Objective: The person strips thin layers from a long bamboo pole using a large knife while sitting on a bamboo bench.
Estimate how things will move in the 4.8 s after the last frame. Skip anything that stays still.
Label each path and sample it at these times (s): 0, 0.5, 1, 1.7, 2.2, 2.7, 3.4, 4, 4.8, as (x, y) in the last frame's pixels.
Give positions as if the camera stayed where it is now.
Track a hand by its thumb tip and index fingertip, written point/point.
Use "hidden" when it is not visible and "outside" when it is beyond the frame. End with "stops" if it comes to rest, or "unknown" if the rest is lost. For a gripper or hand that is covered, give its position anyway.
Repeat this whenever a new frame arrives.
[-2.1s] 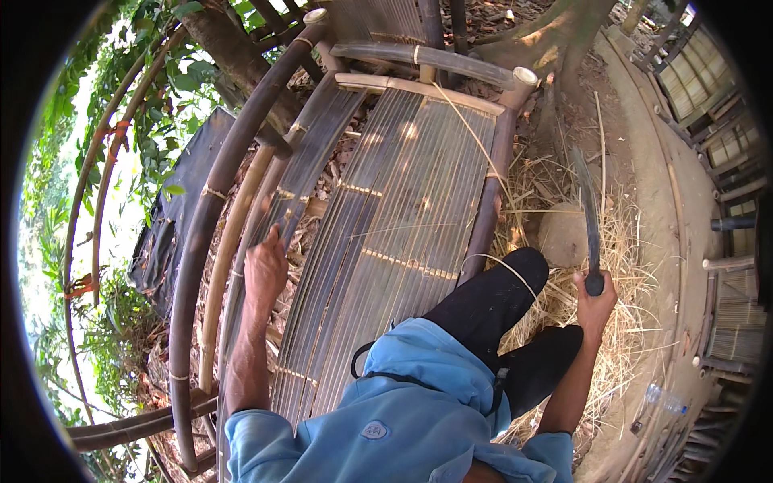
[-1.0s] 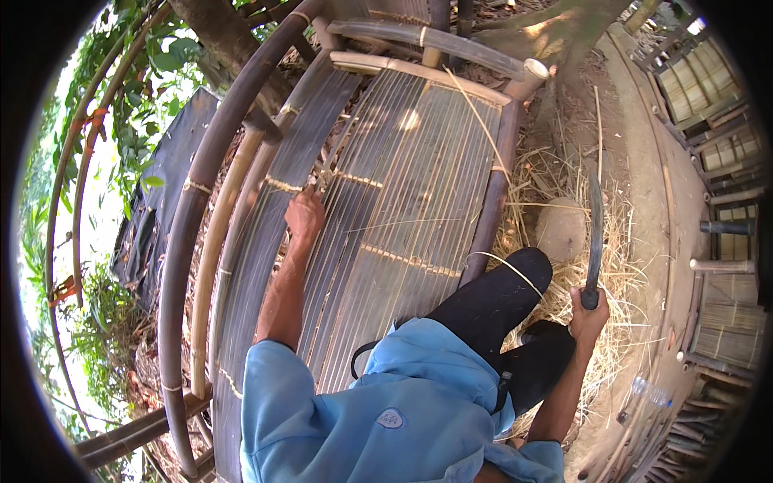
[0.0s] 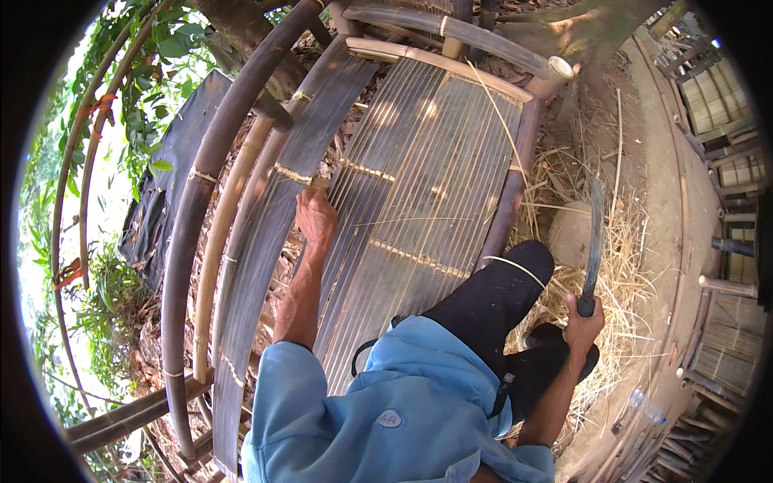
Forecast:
large knife with black handle: (595, 244) (586, 260) (581, 274) (633, 347) (630, 321) (632, 312) (605, 288) (565, 297) (587, 261)
long bamboo strip, dark outside and pale inside: hidden hidden hidden hidden (266, 234) (261, 203) (643, 268) (617, 309) (602, 306)
left hand: (324, 193)/(325, 189) (324, 192)/(323, 183) (433, 193)/(438, 165) (562, 150)/(547, 131) (251, 260)/(265, 256) (216, 256)/(230, 245) unknown
right hand: (569, 296)/(580, 301) (563, 308)/(572, 313) (564, 320)/(580, 319) (592, 363)/(592, 366) (600, 330)/(596, 332) (598, 327)/(599, 331) (567, 334)/(579, 326) (549, 321)/(557, 318) (553, 333)/(565, 331)

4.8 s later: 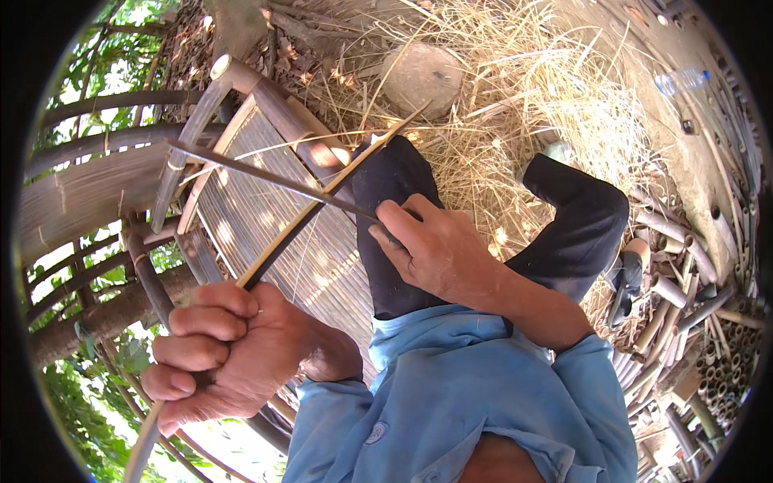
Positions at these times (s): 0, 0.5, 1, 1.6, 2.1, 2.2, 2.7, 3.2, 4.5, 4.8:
large knife with black handle: (296, 187) (281, 261) (365, 140) (427, 135) (430, 117) (396, 118) (344, 162) (275, 241) (409, 125) (439, 133)
long bamboo strip, dark outside and pale inside: (275, 248) (296, 239) (318, 213) (335, 203) (304, 222) (315, 218) (319, 241) (314, 257) (350, 202) (348, 202)
left hand: (174, 443)/(190, 385) (170, 445)/(188, 395) (167, 440)/(189, 402) (160, 440)/(179, 404) (150, 439)/(156, 409) (171, 435)/(191, 396) (223, 463)/(234, 408) (231, 469)/(232, 410) (192, 447)/(211, 408) (181, 444)/(201, 404)
right hand: (385, 246)/(391, 230) (393, 270)/(384, 255) (417, 174)/(423, 168) (451, 155)/(445, 144) (456, 159)/(466, 153) (440, 174)/(451, 166) (410, 215)/(421, 204) (402, 261)/(405, 231) (450, 163)/(452, 155) (466, 159)/(467, 151)

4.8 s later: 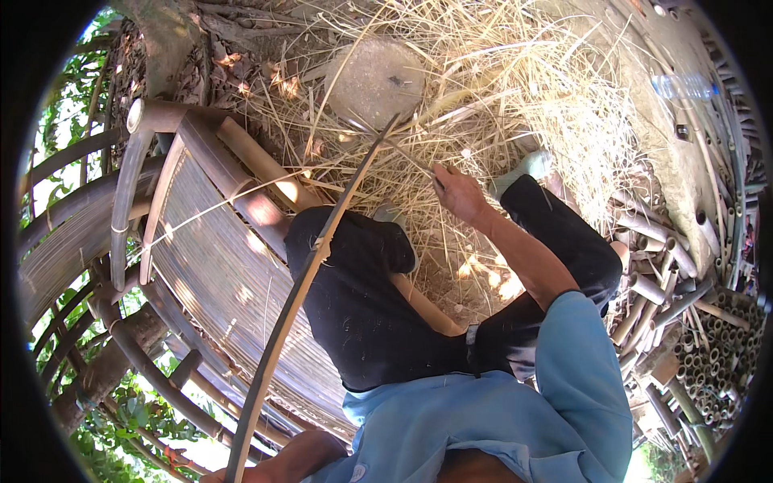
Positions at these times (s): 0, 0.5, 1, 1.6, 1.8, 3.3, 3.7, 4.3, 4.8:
large knife with black handle: (399, 150) (409, 176) (247, 415) (302, 253) (300, 232) (374, 231) (316, 300) (351, 237) (424, 151)
long bamboo strip, dark outside and pale inside: (295, 296) (276, 335) (267, 409) (281, 394) (282, 364) (263, 399) (272, 406) (289, 354) (300, 308)
right hand: (431, 180)/(432, 171) (426, 202)/(432, 187) (364, 399)/(342, 387) (388, 299)/(387, 290) (381, 262)/(384, 253) (390, 253)/(400, 240) (372, 333)/(368, 317) (391, 256)/(394, 246) (441, 178)/(438, 166)

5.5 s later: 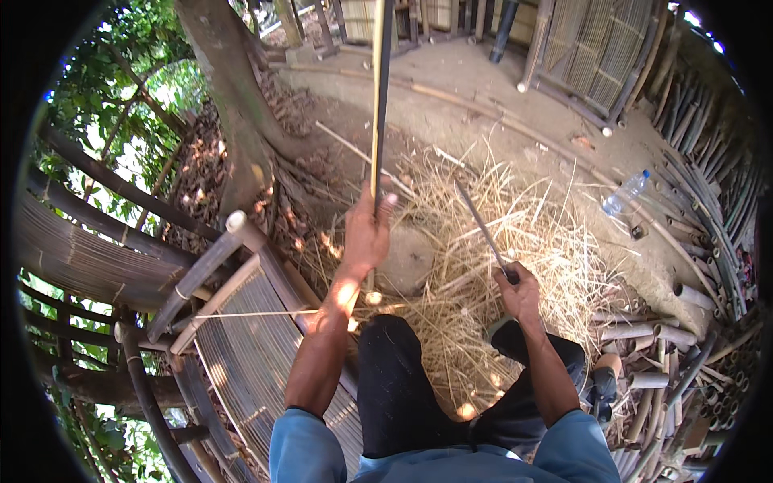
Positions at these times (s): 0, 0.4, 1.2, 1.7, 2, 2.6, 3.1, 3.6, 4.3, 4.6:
large knife with black handle: (486, 232) (503, 205) (420, 301) (583, 164) (405, 324) (533, 168) (407, 339) (438, 297) (449, 251) (391, 361)
long bamboo strip, dark outside and pale inside: (379, 109) (371, 147) (420, 275) (443, 288) (431, 287) (457, 319) (430, 317) (432, 319) (390, 322) (391, 331)
left hand: (390, 197)/(384, 182) (355, 247)/(352, 237) (405, 362)/(408, 342) (364, 440)/(368, 433) (404, 371)/(414, 362) (387, 456)/(397, 452) (415, 371)/(422, 360) (403, 419)/(402, 395) (378, 380)/(380, 362) (383, 383)/(389, 372)
right hand: (496, 272)/(504, 275) (509, 262)/(505, 276) (445, 322)/(467, 315) (580, 186)/(579, 203) (436, 349)/(461, 330) (546, 198)/(556, 214) (433, 363)/(462, 353) (458, 322)/(479, 313) (473, 288)/(482, 296) (414, 379)/(430, 358)

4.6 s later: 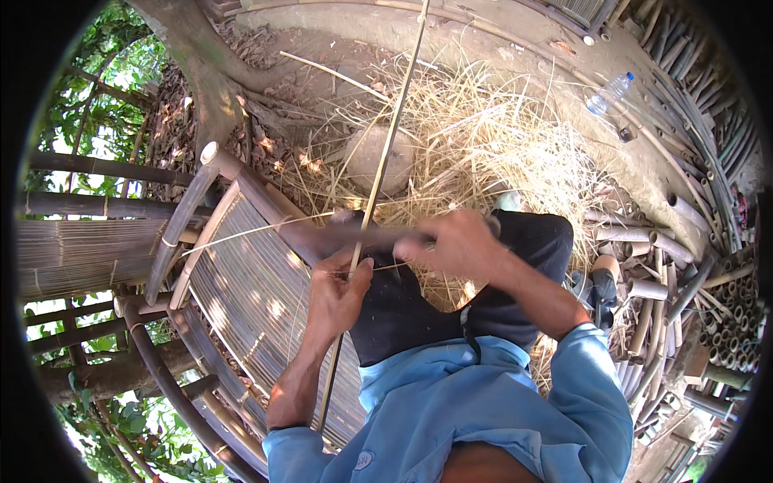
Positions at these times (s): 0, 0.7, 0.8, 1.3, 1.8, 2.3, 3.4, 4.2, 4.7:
large knife with black handle: (374, 239) (519, 85) (525, 84) (464, 137) (362, 166) (403, 199) (311, 323) (343, 226) (391, 200)
long bamboo strip, dark outside and pale inside: (371, 205) (402, 240) (364, 277) (296, 234) (245, 240) (217, 279) (291, 348) (292, 304) (301, 289)
left hand: (368, 263)/(374, 252) (326, 362)/(334, 351) (298, 360)/(307, 346) (333, 266)/(314, 240) (103, 367)/(124, 341) unknown
right hand: (401, 253)/(417, 234) (517, 80)/(512, 109) (519, 81)/(491, 102) (439, 130)/(439, 139) (410, 198)/(413, 187) (432, 227)/(430, 215) (365, 339)/(368, 329) (390, 246)/(389, 239) (418, 215)/(415, 206)

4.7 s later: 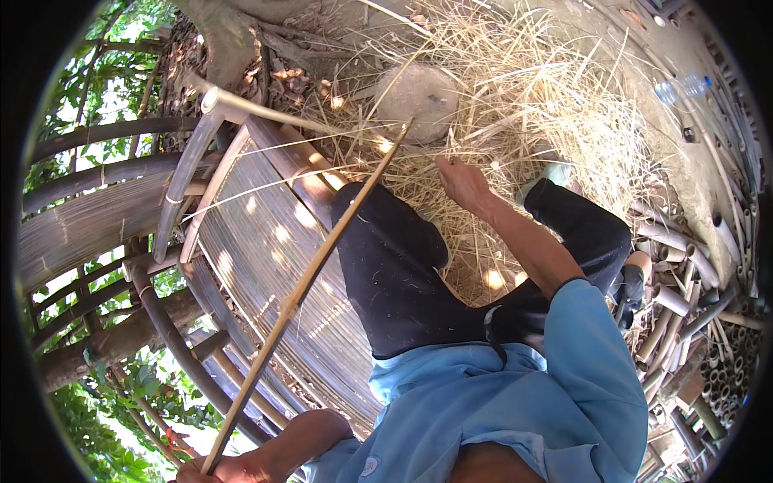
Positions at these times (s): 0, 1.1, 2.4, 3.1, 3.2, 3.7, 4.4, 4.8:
large knife with black handle: (417, 153) (261, 363) (339, 264) (456, 142) (430, 160) (249, 369) (384, 204) (432, 211)
long bamboo strip, dark outside and pale inside: (296, 296) (292, 405) (311, 343) (276, 347) (274, 381) (346, 478) (365, 433) (292, 381)
right hand: (448, 174)/(445, 162) (380, 384)/(379, 376) (407, 285)/(403, 276) (469, 186)/(476, 174) (460, 221)/(469, 194) (426, 374)/(440, 351) (433, 277)/(435, 264) (454, 248)/(459, 237)

